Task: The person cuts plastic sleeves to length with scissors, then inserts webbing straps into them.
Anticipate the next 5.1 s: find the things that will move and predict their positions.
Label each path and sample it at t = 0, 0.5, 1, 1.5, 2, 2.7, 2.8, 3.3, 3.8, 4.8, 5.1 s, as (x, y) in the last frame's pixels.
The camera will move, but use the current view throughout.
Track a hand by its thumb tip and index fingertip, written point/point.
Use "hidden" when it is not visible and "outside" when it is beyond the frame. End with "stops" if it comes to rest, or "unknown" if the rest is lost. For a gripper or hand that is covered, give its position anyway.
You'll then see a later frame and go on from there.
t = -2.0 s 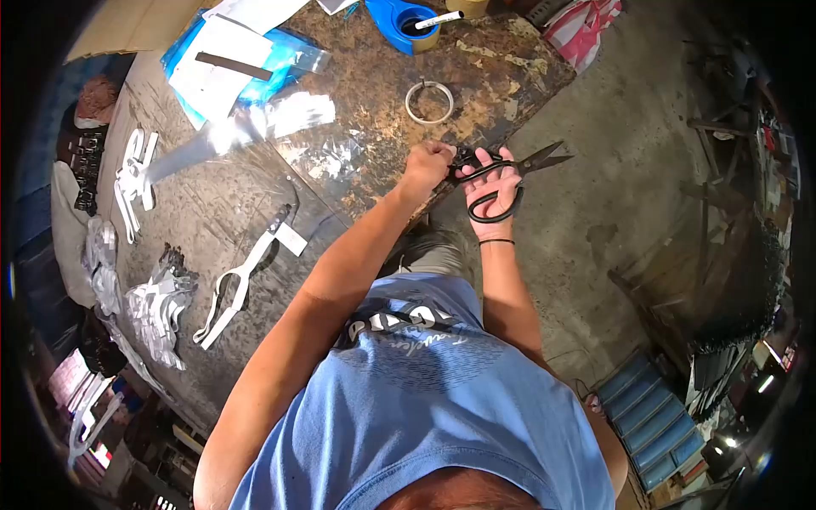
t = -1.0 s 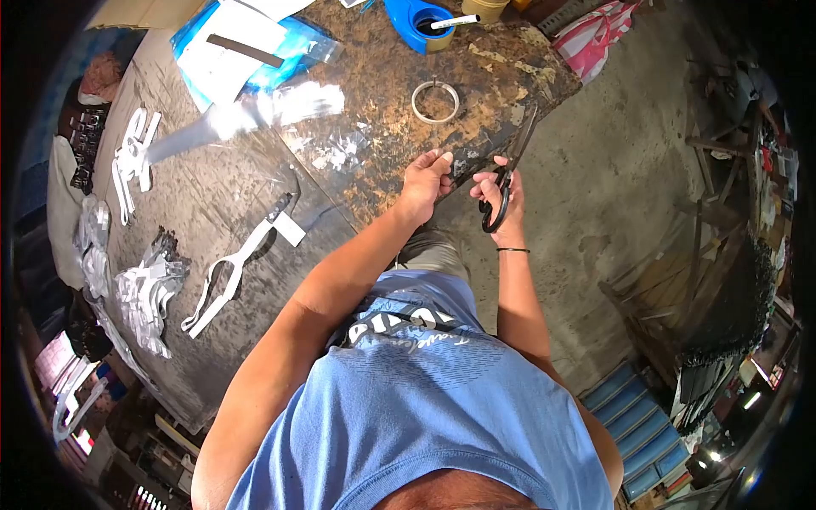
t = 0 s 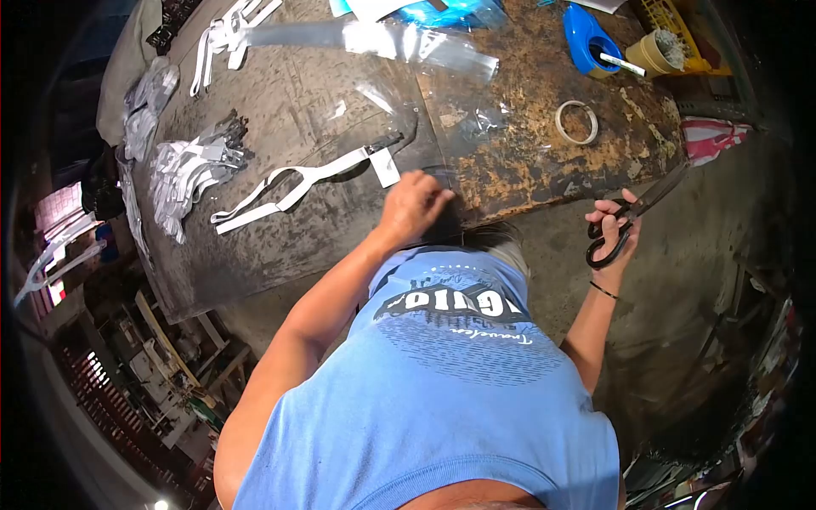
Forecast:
black scissors: (630, 214) (592, 183) (459, 56) (390, 17) (474, 92) (469, 116) (470, 117) (476, 123) (482, 134) (487, 154) (481, 143)
clear plastic sleeve: (402, 134) (399, 126) (353, 100) (327, 72) (357, 89) (379, 96) (380, 97) (384, 99) (399, 111) (368, 122) (325, 129)
left hand: (449, 197)/(436, 195) (430, 145)/(422, 137) (369, 102)/(368, 107) (378, 72)/(337, 40) (367, 55)/(384, 66) (407, 65)/(415, 81) (409, 66)/(416, 82) (419, 68)/(424, 86) (438, 86)/(440, 103) (385, 93)/(391, 105) (354, 108)/(367, 113)
right hand: (611, 214)/(623, 189) (556, 192)/(575, 162) (411, 80)/(431, 35) (349, 44)/(363, 6) (443, 106)/(450, 74) (444, 133)/(450, 107) (446, 133)/(452, 107) (452, 142)/(458, 120) (462, 151)/(467, 128) (490, 179)/(495, 144) (468, 168)/(484, 140)

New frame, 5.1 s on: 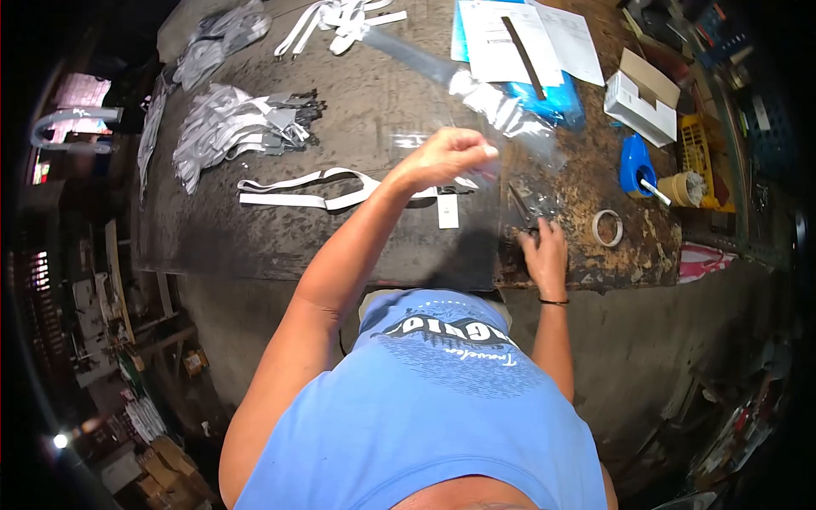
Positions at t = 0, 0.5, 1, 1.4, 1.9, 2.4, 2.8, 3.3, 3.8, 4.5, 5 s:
clear plastic sleeve: (453, 156) (413, 177) (318, 246) (344, 237) (376, 250) stops
left hand: (494, 154)/(494, 162) (399, 209)/(408, 202) (225, 222)/(224, 220) (244, 238)/(241, 225) (252, 248)/(238, 231) (290, 253)/(280, 235) (313, 249)/(305, 230) (452, 257)/(464, 244) (583, 268)/(592, 247) (607, 254)/(603, 245) (574, 282)/(568, 276)
right hand: (524, 236)/(542, 218) (466, 110)/(464, 108) (427, 248)/(424, 251) (401, 258)/(406, 249) (567, 293)/(573, 287) (586, 263)/(583, 245) (587, 258)/(586, 251) (592, 263)/(593, 258) (597, 264)/(599, 258) (606, 255)/(613, 244) (606, 282)/(608, 271)

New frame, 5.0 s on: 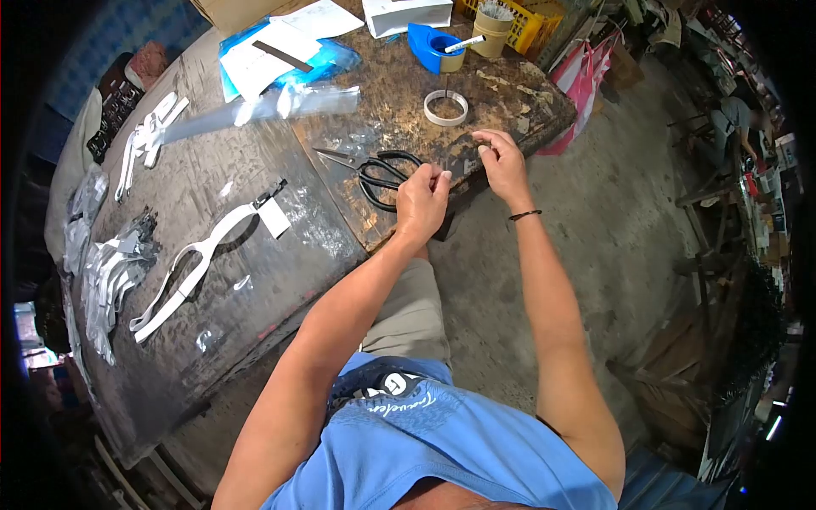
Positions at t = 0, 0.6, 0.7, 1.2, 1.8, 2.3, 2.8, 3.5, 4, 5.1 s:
roll of tape: (445, 107) (445, 107) (445, 107) (445, 107) (445, 107) (441, 108) (445, 94) (441, 62) (473, 64) (448, 109)
thin clear plastic strip: (459, 161) (463, 181) (462, 184) (453, 185) hidden hidden hidden (447, 158) (448, 156) (445, 203)
left hand: (446, 175)/(438, 177) (449, 204)/(442, 206) (447, 202)/(441, 206) (443, 205)/(445, 205) (438, 211)/(438, 210) (441, 212)/(434, 213) (444, 199)/(435, 202) (433, 167)/(436, 174) (436, 165)/(441, 170) (440, 220)/(449, 213)
right hand: (485, 148)/(477, 136) (481, 160)/(472, 149) (482, 165)/(475, 155) (470, 166)/(465, 155) (393, 165)/(392, 150) (459, 103)/(454, 98) (460, 94)/(463, 96) (456, 53)/(451, 44) (465, 49)/(450, 48) (461, 199)/(452, 205)

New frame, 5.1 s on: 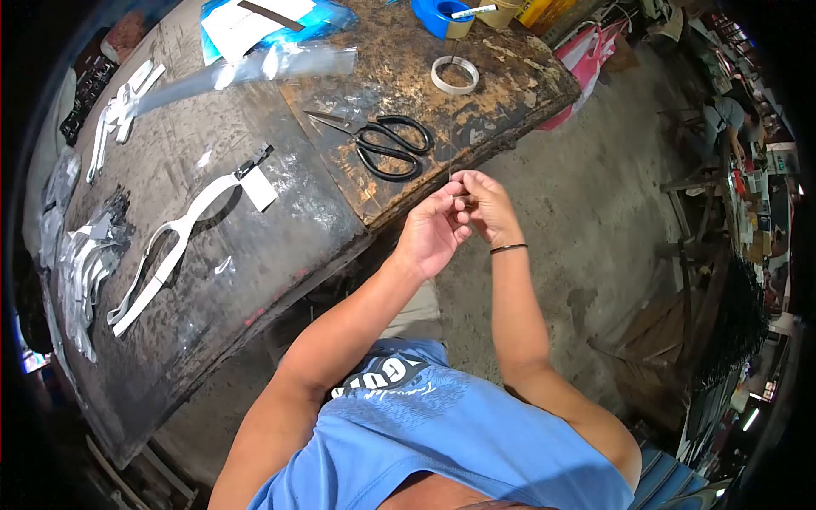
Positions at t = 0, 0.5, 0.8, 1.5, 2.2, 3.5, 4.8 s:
black scissors: (371, 139) (371, 139) (371, 139) (371, 139) (371, 139) (480, 213) (482, 273)
thin clear plastic strip: (451, 175) (460, 175) (454, 181) (454, 160) (443, 216) (429, 210) (433, 211)
left hand: (450, 193)/(458, 185) (458, 186)/(464, 188) (451, 192)/(451, 200) (450, 190)/(453, 197) (435, 261)/(434, 266) (418, 257)/(421, 262) (412, 262)/(412, 265)
right hand: (468, 171)/(456, 176) (466, 163)/(457, 178) (461, 169)/(460, 186) (457, 180)/(454, 199) (453, 247)/(452, 263) (484, 256)/(464, 205) (478, 299)/(472, 267)

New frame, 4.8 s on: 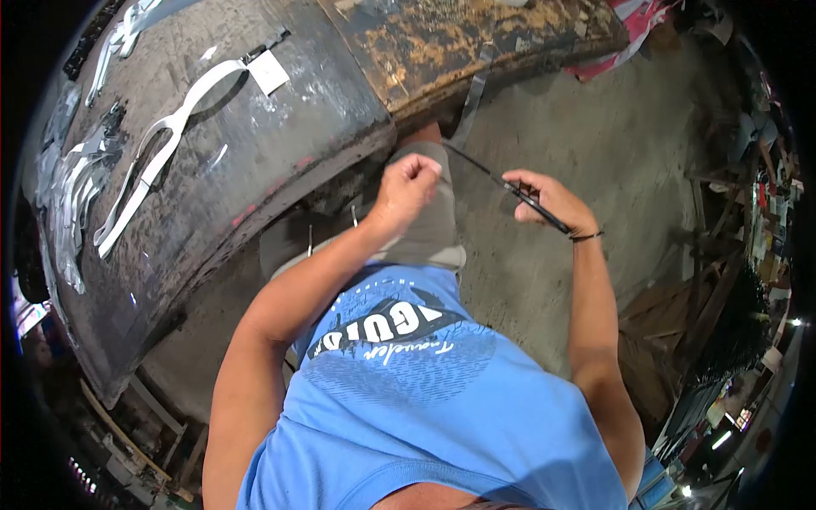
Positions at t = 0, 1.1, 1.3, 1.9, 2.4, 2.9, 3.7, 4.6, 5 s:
black scissors: (515, 191) (519, 223) (521, 218) (522, 217) (521, 216) (524, 199) (493, 107) (486, 101) (511, 175)
thin clear plastic strip: hidden hidden hidden hidden hidden (433, 104) (443, 107) (446, 123) (435, 110)
left hand: (436, 167)/(436, 171) (422, 222)/(428, 211) (423, 227)/(430, 216) (415, 34)/(454, 16) (414, 68)/(410, 67) (437, 129)/(433, 120) (446, 144)/(433, 124) (440, 131)/(441, 140) (425, 133)/(427, 141)
right hand: (510, 218)/(504, 184) (516, 240)/(510, 221) (518, 238)/(513, 216) (519, 235)/(514, 211) (519, 232)/(511, 208) (523, 220)/(514, 190) (461, 108)/(479, 91) (456, 106)/(477, 83) (516, 199)/(499, 172)

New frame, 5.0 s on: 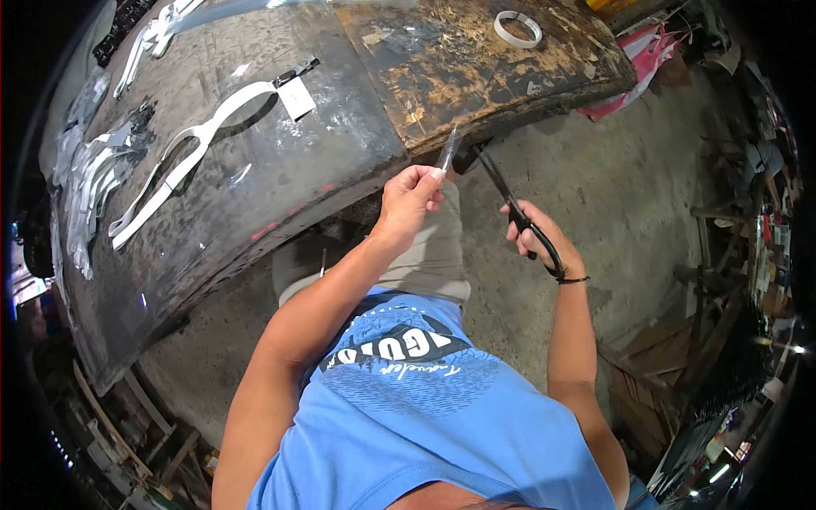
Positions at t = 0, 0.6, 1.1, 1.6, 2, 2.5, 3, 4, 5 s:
black scissors: (516, 214) (506, 214) (511, 224) (533, 243) (534, 244) (543, 240) (545, 246) (546, 121) (538, 130)
left hand: (438, 171)/(440, 178) (443, 173)/(443, 180) (427, 192)/(426, 195) (418, 213)/(425, 204) (423, 232)/(423, 223) (462, 208)/(456, 201) (504, 124)/(502, 100) (454, 129)/(482, 123) (455, 130)/(484, 126)
right hand: (518, 237)/(505, 211) (501, 234)/(494, 210) (507, 248)/(499, 217) (531, 262)/(522, 238) (530, 260)/(524, 238) (536, 255)/(530, 234) (541, 258)/(534, 238) (535, 107)/(534, 106) (522, 137)/(526, 117)

